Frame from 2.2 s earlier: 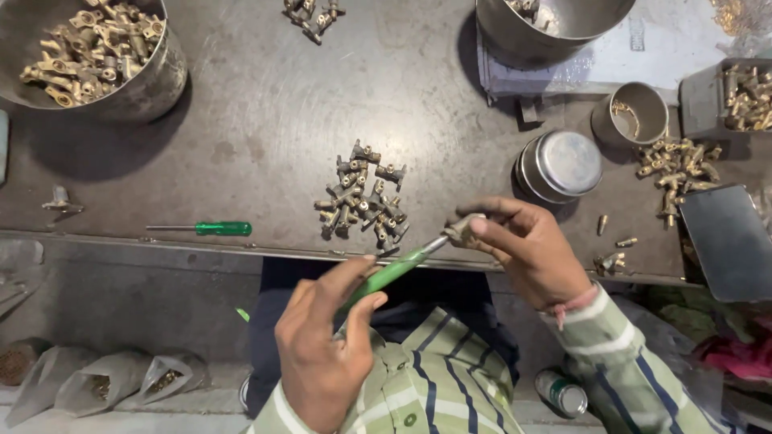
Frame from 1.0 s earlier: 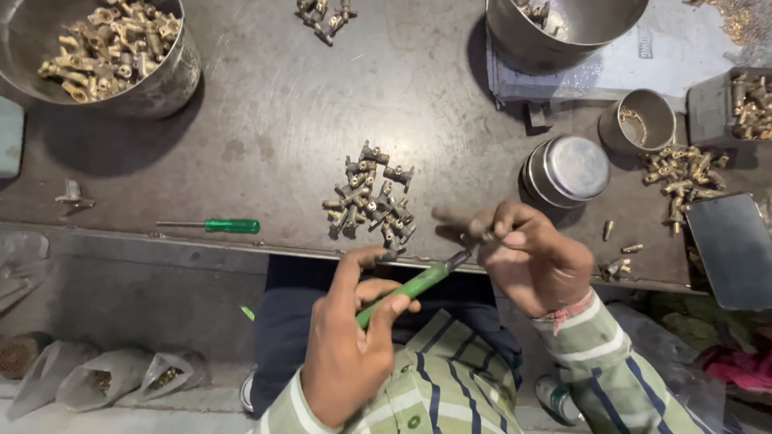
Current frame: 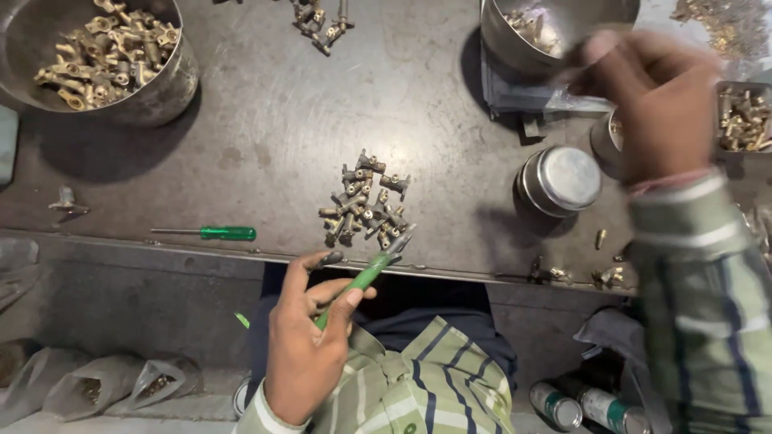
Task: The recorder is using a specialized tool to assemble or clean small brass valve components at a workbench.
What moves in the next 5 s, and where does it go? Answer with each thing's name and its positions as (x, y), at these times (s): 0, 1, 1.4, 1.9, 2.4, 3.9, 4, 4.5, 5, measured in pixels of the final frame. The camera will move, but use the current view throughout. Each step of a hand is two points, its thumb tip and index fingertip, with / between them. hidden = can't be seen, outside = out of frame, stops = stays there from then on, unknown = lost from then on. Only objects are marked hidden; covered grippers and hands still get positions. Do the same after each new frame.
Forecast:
green-handled valve tool: (367, 276) (410, 272) (343, 327) (384, 293) (493, 306) (496, 350) (496, 352) (491, 338) (390, 282)
small brass valve: (394, 184) (460, 234) (390, 278) (443, 227) hidden hidden hidden hidden (481, 228)
left hand: (353, 290)/(333, 258) (390, 299)/(386, 256) (339, 332)/(318, 298) (367, 309)/(354, 270) (422, 315)/(401, 244) (373, 311)/(414, 251) (373, 308)/(411, 247) (385, 313)/(406, 245) (367, 298)/(356, 269)
right hand: (578, 56)/(568, 55) (456, 254)/(458, 246) (441, 261)/(431, 242) (456, 227)/(446, 205) (479, 269)/(463, 251) (463, 299)/(442, 270) (461, 300)/(441, 270) (464, 273)/(437, 249) (502, 213)/(481, 201)

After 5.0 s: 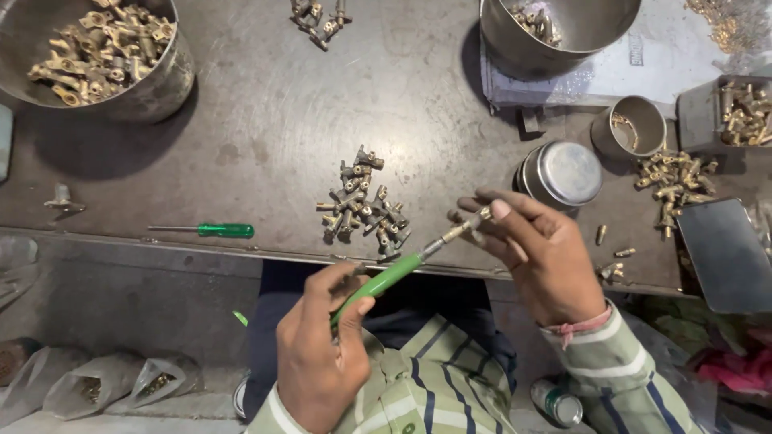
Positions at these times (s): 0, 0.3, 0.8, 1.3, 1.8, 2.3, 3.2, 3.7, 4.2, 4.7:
green-handled valve tool: (386, 278) (405, 270) (391, 289) (399, 283) (399, 290) (404, 279) (361, 281) (329, 292) (355, 277) (388, 270)
small brass valve: (478, 223) (467, 231) (472, 239) (463, 238) (476, 228) (465, 243) hidden hidden hidden hidden
small brass valve: hidden hidden hidden hidden hidden hidden hidden (394, 214) (397, 219) (439, 226)
left hand: (363, 295)/(352, 265) (365, 304)/(380, 267) (364, 302)/(357, 263) (386, 306)/(374, 266) (391, 301)/(384, 267) (376, 308)/(380, 278) (352, 297)/(325, 264) (323, 305)/(296, 277) (345, 291)/(319, 263) (373, 290)/(363, 262)
right hand: (500, 208)/(479, 196) (486, 231)/(466, 207) (487, 246)/(469, 218) (484, 234)/(469, 223) (504, 219)/(490, 209) (487, 226)/(460, 215) (581, 58)/(569, 61) (404, 212)/(400, 198) (407, 217)/(403, 202) (453, 217)/(448, 206)

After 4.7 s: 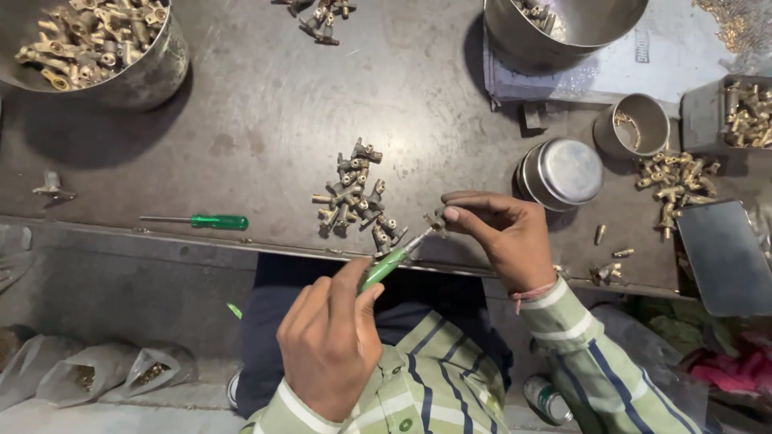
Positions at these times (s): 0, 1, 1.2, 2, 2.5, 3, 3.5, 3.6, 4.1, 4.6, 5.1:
green-handled valve tool: (385, 266) (336, 303) (375, 292) (500, 346) (503, 340) (397, 253) (404, 268) (393, 288) (385, 280) (406, 287) (400, 280)
small brass valve: (438, 223) (382, 260) (422, 238) hidden hidden (455, 249) (463, 231) (470, 243) (455, 237) (465, 242) (463, 238)
left hand: (369, 287)/(360, 258) (327, 318)/(312, 288) (357, 303)/(345, 272) (380, 317)/(403, 249) (353, 307)/(418, 238) (386, 294)/(363, 247) (363, 297)/(375, 263) (364, 292)/(357, 254) (361, 296)/(356, 263) (387, 299)/(384, 275) (376, 297)/(368, 279)
right hand: (452, 214)/(447, 202) (425, 235)/(415, 222) (425, 239)/(416, 219) (466, 292)/(447, 259) (473, 282)/(444, 259) (434, 237)/(420, 228) (486, 224)/(464, 205) (486, 238)/(462, 212) (472, 240)/(457, 217) (476, 243)/(464, 225) (486, 235)/(465, 220)

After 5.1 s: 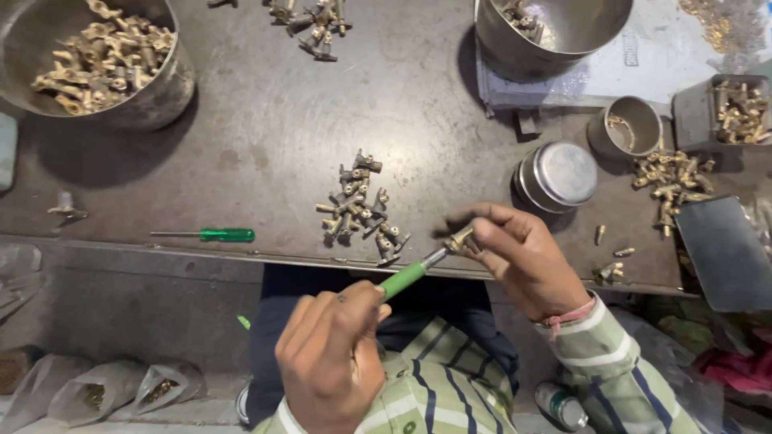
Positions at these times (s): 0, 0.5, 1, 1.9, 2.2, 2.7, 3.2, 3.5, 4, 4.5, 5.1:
green-handled valve tool: (401, 280) (396, 289) (402, 282) (397, 226) (527, 20) (471, 179) (346, 265) (319, 277) (295, 306) (330, 247) (389, 277)
small brass valve: (462, 239) (459, 243) (470, 233) (463, 204) outside hidden hidden hidden hidden hidden hidden
small brass valve: hidden hidden hidden hidden hidden hidden hidden hidden hidden (389, 216) (439, 245)
left hand: (378, 297)/(369, 280) (384, 299)/(380, 275) (388, 298)/(376, 264) (392, 228)/(374, 176) (499, 58)/outside (457, 190)/(440, 151) (334, 272)/(311, 239) (305, 284)/(280, 251) (269, 319)/(244, 287) (318, 264)/(293, 241) (371, 301)/(360, 270)
right hand: (484, 234)/(463, 221) (477, 241)/(464, 230) (486, 240)/(467, 223) (516, 207)/(493, 201) (504, 238)/(487, 232) (504, 279)/(502, 281) (402, 312)/(408, 299) (349, 353)/(337, 343) (382, 359)/(366, 348) (399, 227)/(392, 209) (450, 236)/(450, 231)

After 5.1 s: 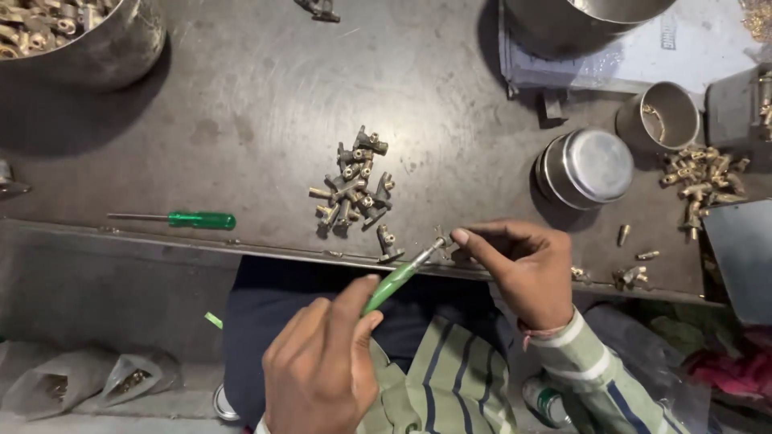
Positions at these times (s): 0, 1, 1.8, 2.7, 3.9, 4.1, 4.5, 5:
green-handled valve tool: (392, 282) (397, 297) (515, 347) (496, 333) (393, 291) (397, 286) (413, 293) (413, 285)
small brass valve: (448, 245) (482, 229) hidden hidden (473, 242) (475, 244) (479, 244) (482, 239)
left hand: (369, 309)/(358, 274) (380, 309)/(363, 268) (395, 307)/(428, 230) (374, 273)/(400, 224) (370, 305)/(363, 266) (368, 302)/(369, 262) (376, 309)/(373, 273) (394, 305)/(389, 272)
right hand: (461, 234)/(461, 228) (487, 222)/(468, 201) (482, 292)/(454, 264) (474, 272)/(452, 251) (499, 235)/(474, 209) (494, 242)/(479, 217) (490, 246)/(478, 232) (497, 236)/(486, 226)

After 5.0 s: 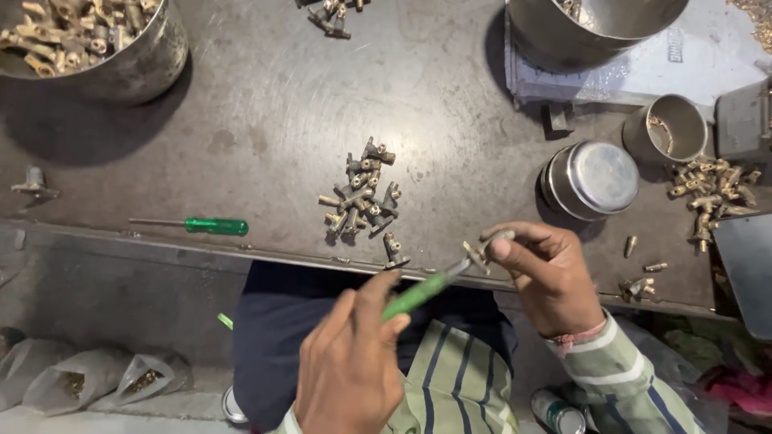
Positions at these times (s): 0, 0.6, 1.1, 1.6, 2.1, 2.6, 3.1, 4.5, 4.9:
green-handled valve tool: (416, 294) (415, 297) (389, 288) (339, 296) (332, 298) (405, 280) (338, 337) (514, 360) (521, 359)
small brass valve: (486, 250) (499, 252) (516, 227) hidden hidden hidden hidden hidden hidden
small brass valve: (391, 197) (391, 197) (391, 197) (391, 197) (404, 206) (462, 232) (391, 280) hidden hidden
left hand: (397, 313)/(393, 280) (394, 307)/(384, 267) (378, 307)/(359, 251) (339, 305)/(310, 267) (322, 312)/(294, 278) (394, 300)/(392, 260) (335, 350)/(314, 317) (378, 296)/(427, 248) (373, 283)/(435, 249)
right hand: (501, 248)/(490, 237) (522, 239)/(487, 224) (527, 224)/(518, 211) (573, 87)/(565, 81) (418, 206)/(414, 189) (475, 240)/(473, 222) (428, 258)/(419, 233) (478, 310)/(454, 277) (485, 302)/(457, 272)

